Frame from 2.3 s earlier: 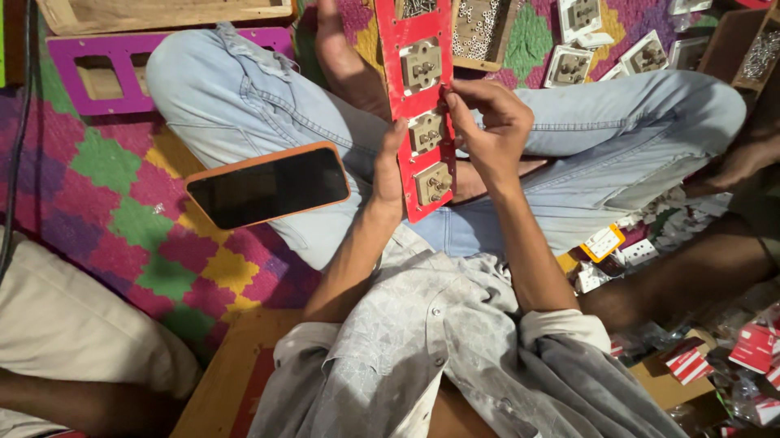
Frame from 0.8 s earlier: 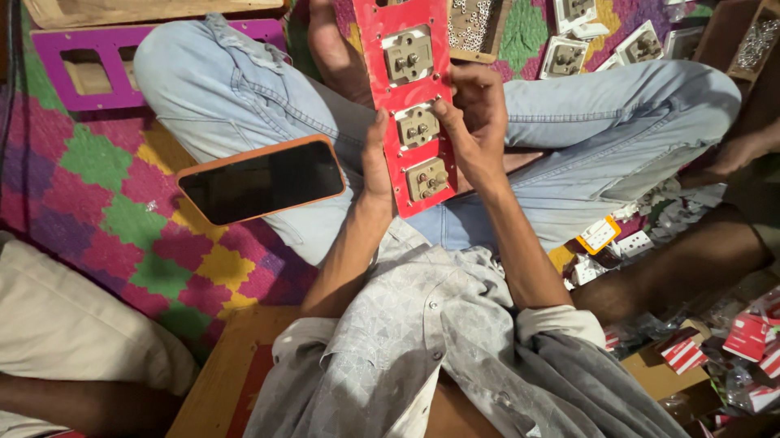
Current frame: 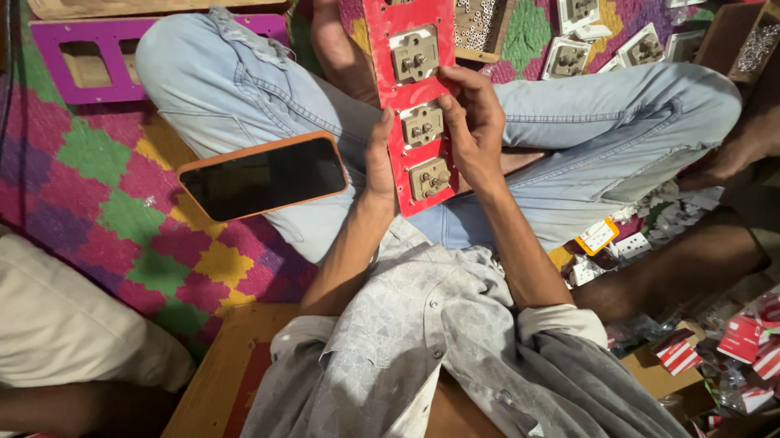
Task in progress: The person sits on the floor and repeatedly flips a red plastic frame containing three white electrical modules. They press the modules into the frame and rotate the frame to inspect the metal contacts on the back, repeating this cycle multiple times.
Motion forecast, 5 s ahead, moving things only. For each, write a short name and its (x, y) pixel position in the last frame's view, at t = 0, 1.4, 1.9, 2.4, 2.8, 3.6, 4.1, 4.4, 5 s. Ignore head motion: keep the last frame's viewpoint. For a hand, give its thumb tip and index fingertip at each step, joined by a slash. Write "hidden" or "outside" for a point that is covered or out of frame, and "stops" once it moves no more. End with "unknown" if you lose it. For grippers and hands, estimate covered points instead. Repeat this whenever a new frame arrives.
red plastic frame with three white electrical modules: (417, 83) (430, 137) (431, 139) (429, 137) (430, 137) (429, 141) (429, 141) (428, 140) (441, 128)
left hand: (382, 110)/(435, 95) (428, 129)/(427, 103) (435, 138)/(425, 109) (430, 133)/(424, 109) (430, 136)/(424, 110) (429, 136)/(423, 111) (431, 133)/(427, 107) (430, 132)/(425, 106) (456, 138)/(411, 87)
right hand: (443, 96)/(448, 76) (482, 128)/(466, 140) unknown

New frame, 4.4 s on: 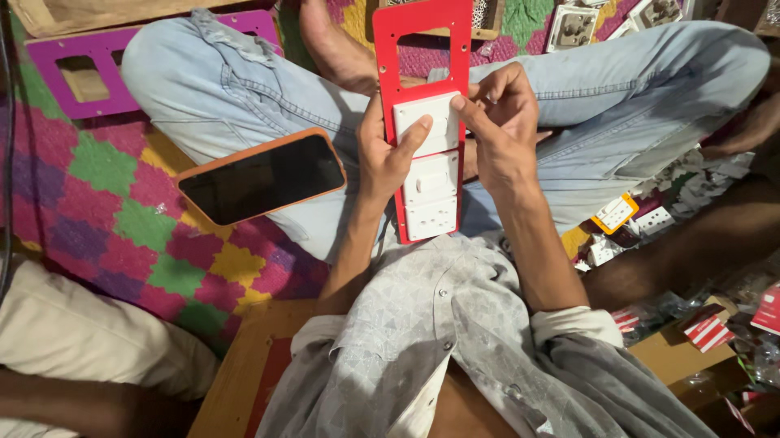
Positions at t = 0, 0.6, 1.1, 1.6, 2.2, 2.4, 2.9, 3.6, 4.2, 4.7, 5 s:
red plastic frame with three white electrical modules: (425, 127) (438, 112) (541, 175) (594, 141) (389, 16) (403, 21) (412, 29) (418, 33) (419, 37) stops
left hand: (426, 118)/(420, 91) (453, 122)/(401, 72) (482, 200)/(505, 135) (487, 203)/(483, 129) (363, 61)/(423, 36) (373, 72)/(431, 44) (395, 93)/(430, 49) (404, 102)/(433, 57) (404, 106)/(433, 62) (396, 105)/(422, 63) (392, 100)/(422, 62)
right hand: (457, 100)/(493, 91) (470, 155)/(463, 140) (569, 188)/(572, 157) (669, 49)/(637, 29) outside outside (483, 11)/(487, 3) (451, 61)/(455, 47) (443, 64)/(459, 51) (436, 85)/(457, 46) (439, 86)/(458, 56)

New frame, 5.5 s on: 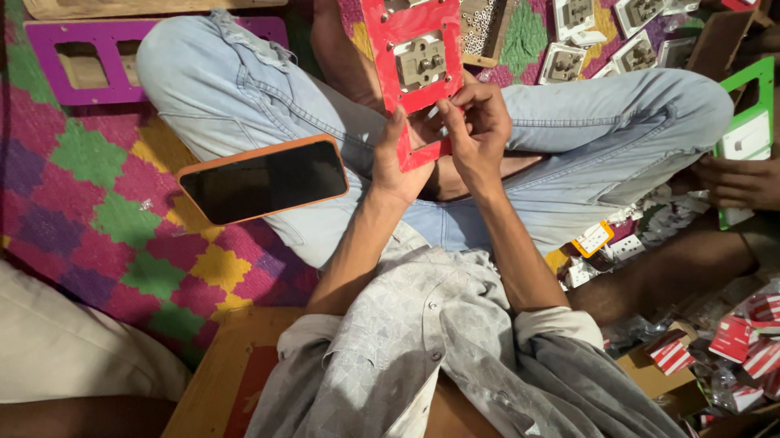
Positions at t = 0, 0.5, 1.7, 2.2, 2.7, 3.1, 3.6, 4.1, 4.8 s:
red plastic frame with three white electrical modules: (419, 58) (419, 58) (402, 96) (408, 98) (420, 95) (429, 95) (431, 92) (426, 83) (434, 108)
left hand: (396, 114)/(430, 83) (396, 116)/(428, 84) (424, 143)/(423, 120) (431, 147)/(428, 122) (439, 149)/(432, 127) (436, 153)/(427, 127) (443, 154)/(429, 114) (449, 206)/(429, 104) (424, 135)/(437, 119)
right hand: (442, 99)/(459, 90) (444, 106)/(461, 83) (491, 81)/(465, 92) unknown

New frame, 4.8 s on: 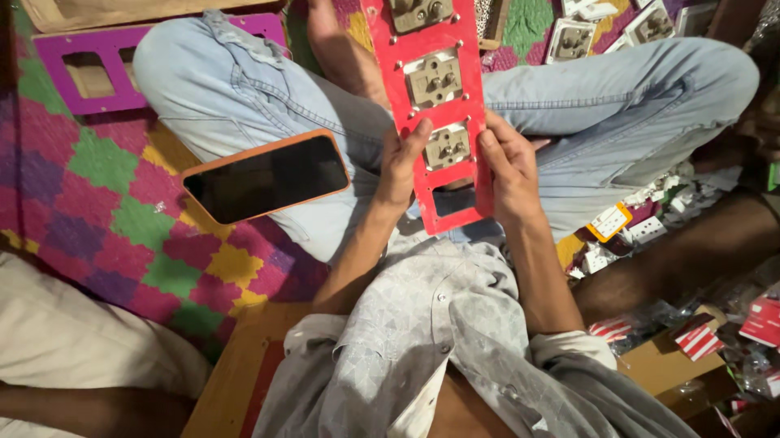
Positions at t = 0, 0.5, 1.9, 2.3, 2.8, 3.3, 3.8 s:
red plastic frame with three white electrical modules: (435, 95) (433, 93) (420, 65) (413, 62) (414, 62) (417, 64) (410, 66)
left hand: (426, 123)/(439, 106) (430, 130)/(442, 116) (400, 122)/(429, 79) (389, 108)/(425, 84) (391, 109)/(426, 82) (389, 111)/(429, 86) (376, 111)/(425, 84)

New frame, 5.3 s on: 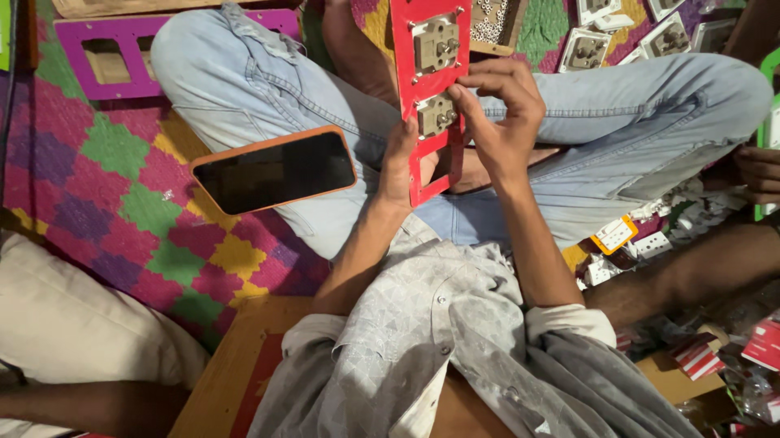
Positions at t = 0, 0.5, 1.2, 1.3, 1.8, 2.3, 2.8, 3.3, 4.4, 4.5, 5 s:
red plastic frame with three white electrical modules: (435, 71) (438, 70) (439, 74) (438, 76) (430, 78) (429, 78) (434, 80) (432, 76) (427, 78) (422, 78) (397, 94)
left hand: (405, 120)/(441, 93) (412, 124)/(442, 96) (433, 150)/(438, 90) (430, 154)/(436, 92) (420, 165)/(442, 102) (420, 158)/(445, 101) (423, 158)/(445, 100) (422, 157)/(443, 99) (420, 158)/(438, 101) (419, 156)/(433, 101) (407, 173)/(397, 112)
right hand: (454, 90)/(465, 79) (468, 93)/(469, 82) (460, 101)/(473, 85) (458, 102)/(466, 88) (455, 103)/(457, 92) (454, 100)/(461, 93) (460, 99)/(467, 94) (464, 97)/(472, 84) (474, 94)/(477, 84) (495, 82)/(495, 73) (459, 145)/(448, 128)

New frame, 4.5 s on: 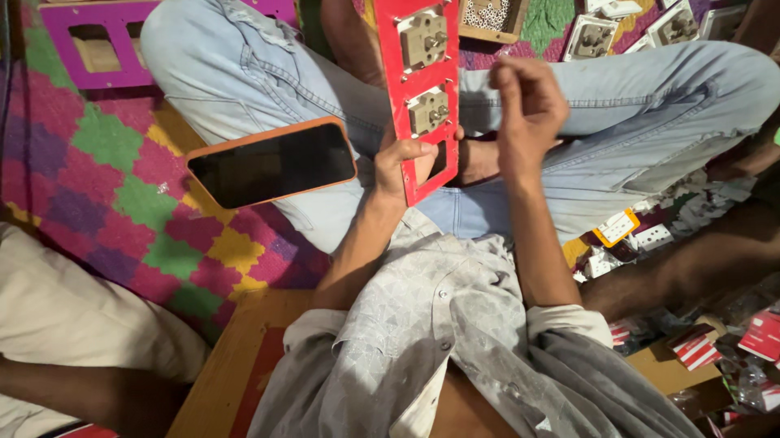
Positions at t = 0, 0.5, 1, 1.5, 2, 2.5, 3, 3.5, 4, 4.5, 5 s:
red plastic frame with three white electrical modules: (423, 67) (398, 84) (391, 80) (383, 75) (386, 85) (370, 112) (312, 115) (336, 90) (363, 82) (353, 74) (362, 77)
left hand: (420, 148)/(434, 91) (408, 166)/(398, 102) (401, 163)/(387, 98) (399, 159)/(388, 99) (408, 178)/(390, 113) (415, 208)/(382, 155) (349, 192)/(354, 165) (379, 163)/(352, 114) (397, 161)/(368, 105) (385, 156)/(359, 104) (392, 154)/(366, 102)
right hand: (499, 71)/(499, 62) (460, 136)/(449, 119) (441, 133)/(430, 114) (435, 130)/(422, 116) (417, 118)/(413, 107) (416, 82)/(414, 70) (444, 83)/(439, 71) (458, 87)/(462, 89) (407, 107)/(393, 122) (430, 112)/(414, 97) (390, 120)/(395, 101)

